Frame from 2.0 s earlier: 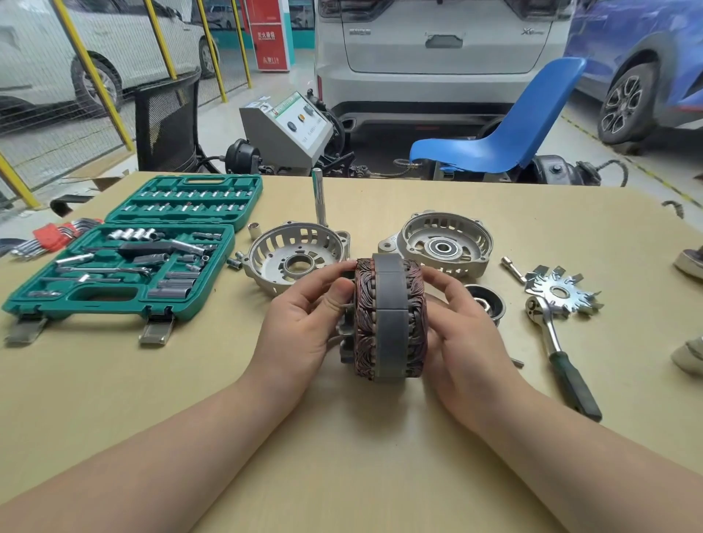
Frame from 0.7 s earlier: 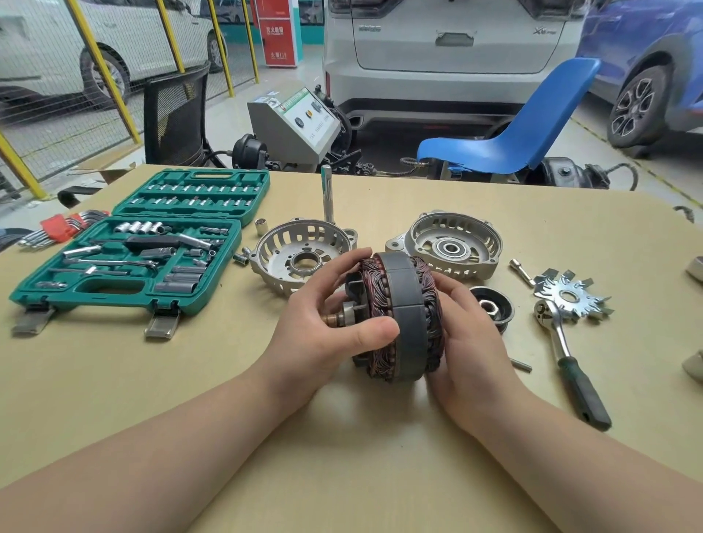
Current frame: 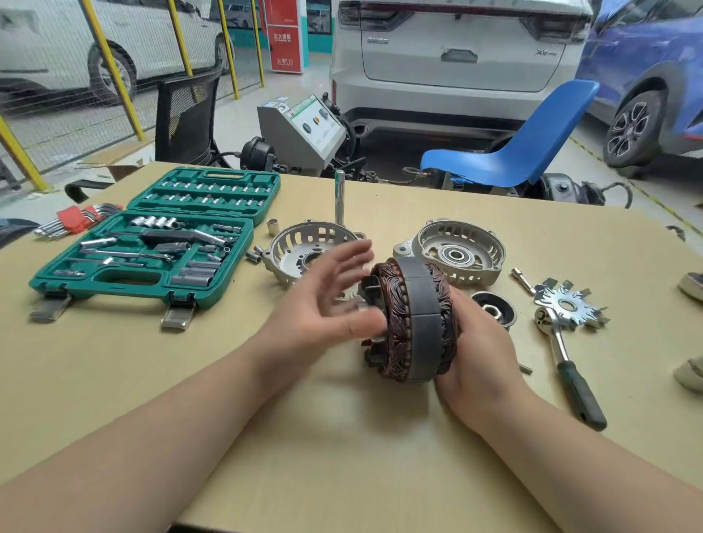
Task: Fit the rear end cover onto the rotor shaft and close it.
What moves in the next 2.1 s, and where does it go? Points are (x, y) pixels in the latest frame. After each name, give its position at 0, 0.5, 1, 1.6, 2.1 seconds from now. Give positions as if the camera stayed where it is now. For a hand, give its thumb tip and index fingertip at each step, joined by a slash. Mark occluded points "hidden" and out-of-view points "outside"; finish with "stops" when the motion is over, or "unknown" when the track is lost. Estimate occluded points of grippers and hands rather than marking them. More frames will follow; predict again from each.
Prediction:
slotted silver rear end cover: (308, 251) (317, 260) (262, 213) (311, 321) (337, 322)
left hand: (380, 316)/(370, 249) (288, 259)/(279, 258) (221, 242)/(206, 212) (335, 269)/(295, 265) (326, 271)/(317, 243)

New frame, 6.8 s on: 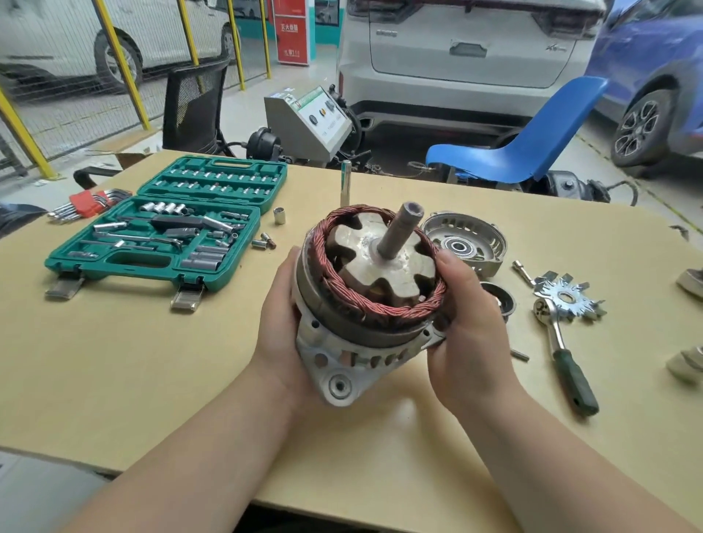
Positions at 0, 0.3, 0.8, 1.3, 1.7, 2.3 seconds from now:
rotor and copper stator coil assembly: (376, 269) (373, 288) (377, 315) (384, 317) (410, 322) (403, 322)
slotted silver rear end cover: (354, 354) (357, 377) (357, 399) (364, 401) (372, 394) (376, 398)
left hand: (310, 249)/(366, 254) (284, 240)/(369, 246) (341, 270)/(352, 268) (351, 291)/(347, 260) (395, 284)/(382, 263) (349, 243)/(381, 270)
right hand: (435, 254)/(400, 251) (437, 261)/(405, 263) (434, 285)/(414, 267) (442, 285)/(426, 253) (444, 293)/(432, 257) (462, 308)/(455, 256)

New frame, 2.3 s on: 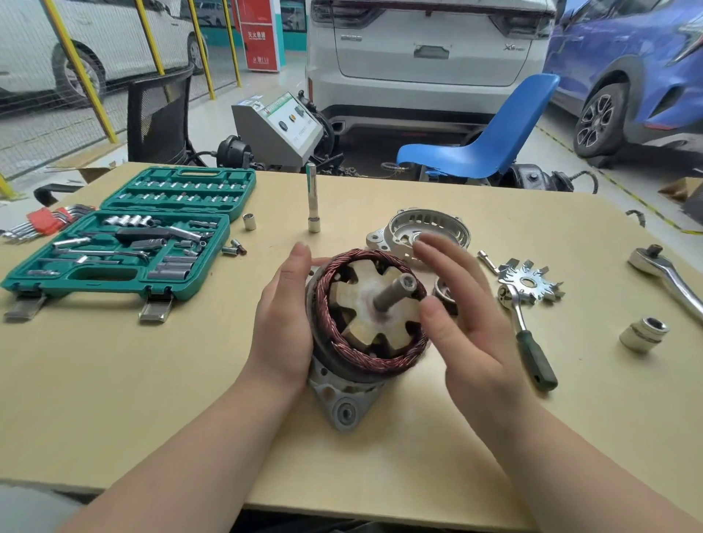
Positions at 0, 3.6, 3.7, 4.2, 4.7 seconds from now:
rotor and copper stator coil assembly: (368, 314) (480, 231) (477, 233) (431, 296) (403, 336)
slotted silver rear end cover: (345, 390) (459, 292) (454, 293) (411, 342) (403, 407)
left hand: (309, 241)/(345, 267) (429, 206)/(451, 232) (418, 209)/(449, 213) (370, 225)/(420, 232) (398, 254)/(424, 255)
right hand: (420, 296)/(411, 247) (501, 223)/(448, 232) (496, 226)/(437, 242) (482, 249)/(436, 248) (438, 328)/(408, 309)

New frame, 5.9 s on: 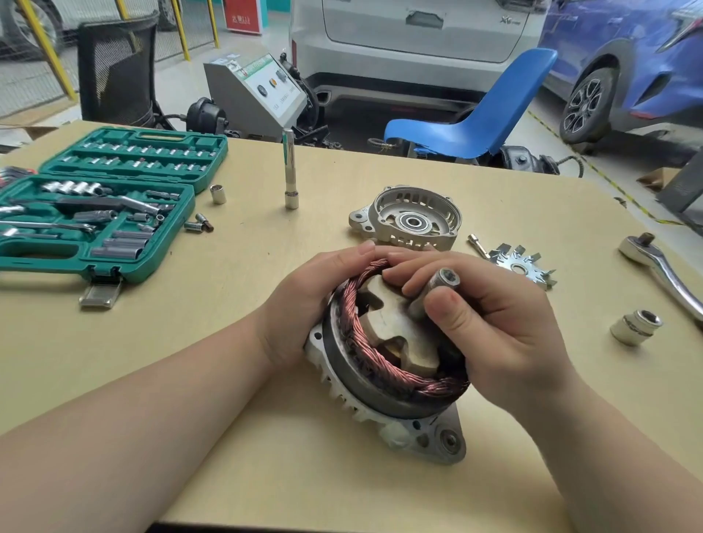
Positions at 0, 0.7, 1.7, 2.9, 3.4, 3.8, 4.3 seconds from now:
rotor and copper stator coil assembly: (393, 333) (403, 328) (262, 221) (250, 257) (245, 266) (249, 283) (250, 293)
slotted silver rear end cover: (379, 418) (383, 418) (273, 288) (289, 189) (279, 192) (260, 209) (258, 227)
left hand: (376, 247)/(418, 260) (397, 271)/(408, 295) (238, 171)/(275, 177) (222, 227)/(240, 178) (229, 239)/(249, 225) (231, 292)/(217, 214) (231, 334)/(214, 225)
right hand: (432, 277)/(410, 293) (465, 305)/(444, 270) (300, 176)/(279, 168) (263, 241)/(310, 175) (251, 272)/(283, 214) (263, 315)/(290, 246) (265, 340)/(290, 241)

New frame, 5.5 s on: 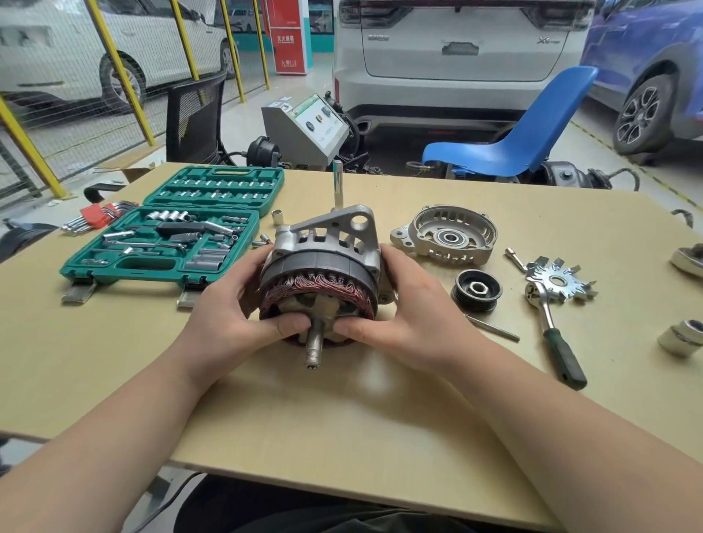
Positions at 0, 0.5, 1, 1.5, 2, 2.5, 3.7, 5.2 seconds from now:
rotor and copper stator coil assembly: (319, 295) (320, 295) (321, 294) (320, 292) (324, 286) (333, 274) (352, 256) (357, 260)
slotted silver rear end cover: (326, 234) (329, 237) (330, 236) (328, 234) (328, 228) (305, 225) (331, 201) (330, 204)
toothed metal fan plate: (558, 281) (558, 281) (558, 281) (558, 281) (558, 281) hidden (545, 209) (402, 258)
left hand: (307, 320)/(287, 241) (308, 326)/(289, 242) (311, 323)/(291, 239) (307, 323)/(288, 248) (314, 319)/(289, 245) (346, 319)/(274, 231) (370, 255)/(356, 218) (385, 288)/(353, 223)
right hand: (337, 325)/(355, 264) (343, 315)/(357, 250) (340, 327)/(357, 249) (336, 320)/(371, 242) (346, 305)/(376, 237) (472, 227)/(483, 215) (526, 205)/(543, 190) (384, 261)/(402, 260)

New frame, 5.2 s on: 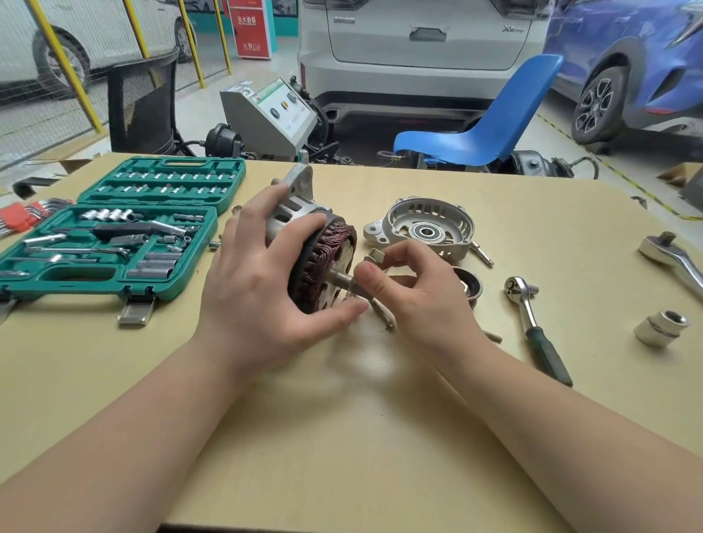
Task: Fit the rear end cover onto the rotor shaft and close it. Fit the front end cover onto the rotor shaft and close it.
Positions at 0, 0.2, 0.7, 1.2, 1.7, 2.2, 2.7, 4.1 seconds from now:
rotor and copper stator coil assembly: (325, 264) (323, 259) (323, 256) (323, 254) (322, 254) (315, 251) (309, 238) (308, 238)
slotted silver rear end cover: (292, 201) (293, 198) (298, 200) (294, 197) (293, 199) (290, 196) (279, 186) (282, 191)
silver front end cover with bearing: (427, 229) (427, 229) (427, 229) (427, 229) (422, 228) (414, 186) (425, 194) (351, 281)
toothed metal fan plate: (376, 262) (356, 260) (358, 259) (354, 255) (346, 252) (356, 253) (351, 241) (320, 243)
pair of long steel bolts: (382, 315) (382, 315) (380, 308) (412, 291) (431, 296) stops
left hand: (358, 295)/(320, 222) (351, 281)/(318, 221) (348, 275)/(318, 224) (345, 272)/(317, 225) (338, 265)/(319, 223) (332, 262)/(290, 207) (326, 249)/(280, 198) (326, 254)/(282, 199)
right hand: (355, 265)/(376, 261) (358, 247)/(359, 257) (365, 312)/(367, 276) (421, 286)/(429, 291) (429, 250)/(432, 252) (478, 187)/(454, 196) (491, 189)/(473, 205) (349, 264)/(330, 215)

